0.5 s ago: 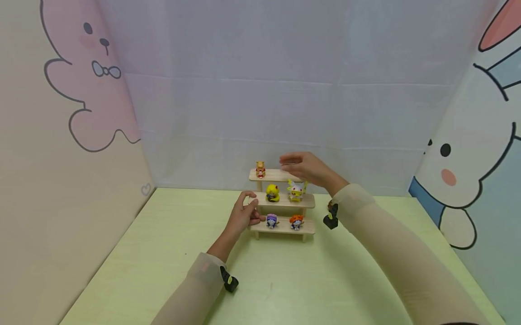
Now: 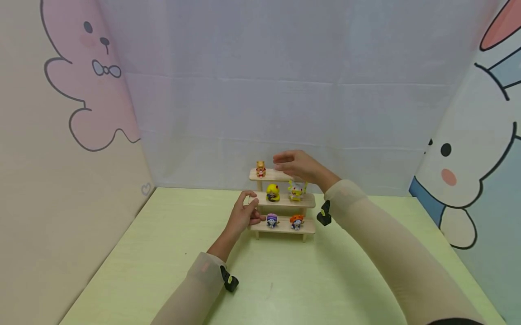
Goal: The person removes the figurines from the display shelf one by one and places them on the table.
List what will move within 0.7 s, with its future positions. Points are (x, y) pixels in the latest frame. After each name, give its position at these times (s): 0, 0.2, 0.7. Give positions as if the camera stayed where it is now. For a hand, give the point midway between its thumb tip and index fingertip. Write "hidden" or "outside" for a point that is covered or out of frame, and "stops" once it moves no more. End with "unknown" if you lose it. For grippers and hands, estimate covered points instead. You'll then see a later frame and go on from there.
right hand: (272, 163) (267, 163) (258, 164)

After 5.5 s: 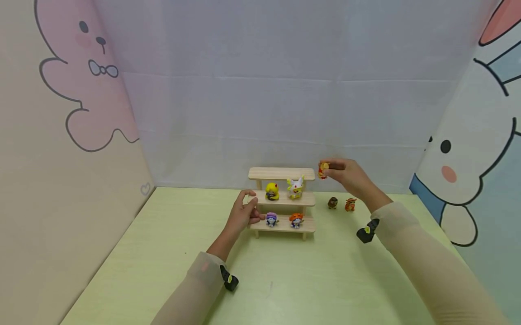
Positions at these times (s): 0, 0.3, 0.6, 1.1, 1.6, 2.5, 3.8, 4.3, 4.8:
orange bear figurine in red shirt: (323, 170) (330, 175) (337, 179) (349, 185) (361, 192) (364, 204) stops
right hand: (321, 166) (328, 171) (334, 176) (347, 182) (358, 187) (362, 199) (361, 201) (364, 198) (365, 191)

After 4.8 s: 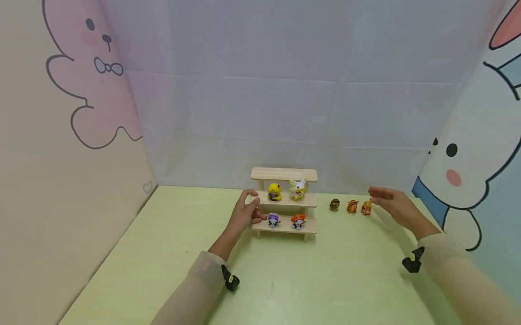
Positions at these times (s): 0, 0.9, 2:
right hand: (368, 193) (349, 186) (318, 189)

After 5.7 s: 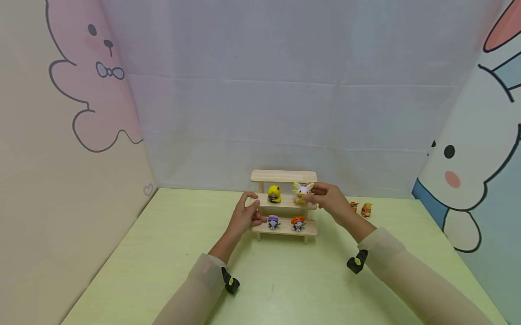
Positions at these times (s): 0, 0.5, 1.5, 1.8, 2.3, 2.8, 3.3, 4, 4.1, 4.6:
white and yellow long-eared figurine: (302, 192) (310, 193) (328, 197) (333, 201) (337, 207) (337, 212) (338, 216) stops
right hand: (302, 192) (309, 192) (327, 196) (332, 201) (337, 207) (337, 213) stops

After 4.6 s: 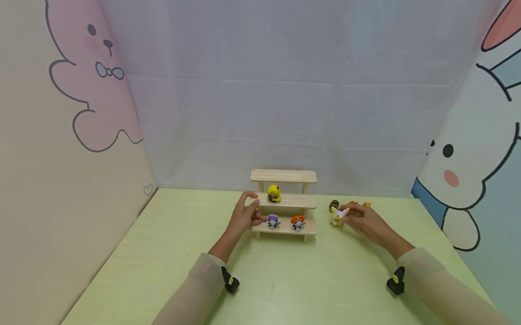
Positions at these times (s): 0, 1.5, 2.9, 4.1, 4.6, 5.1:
right hand: (339, 213) (326, 196) (291, 194) (272, 190) stops

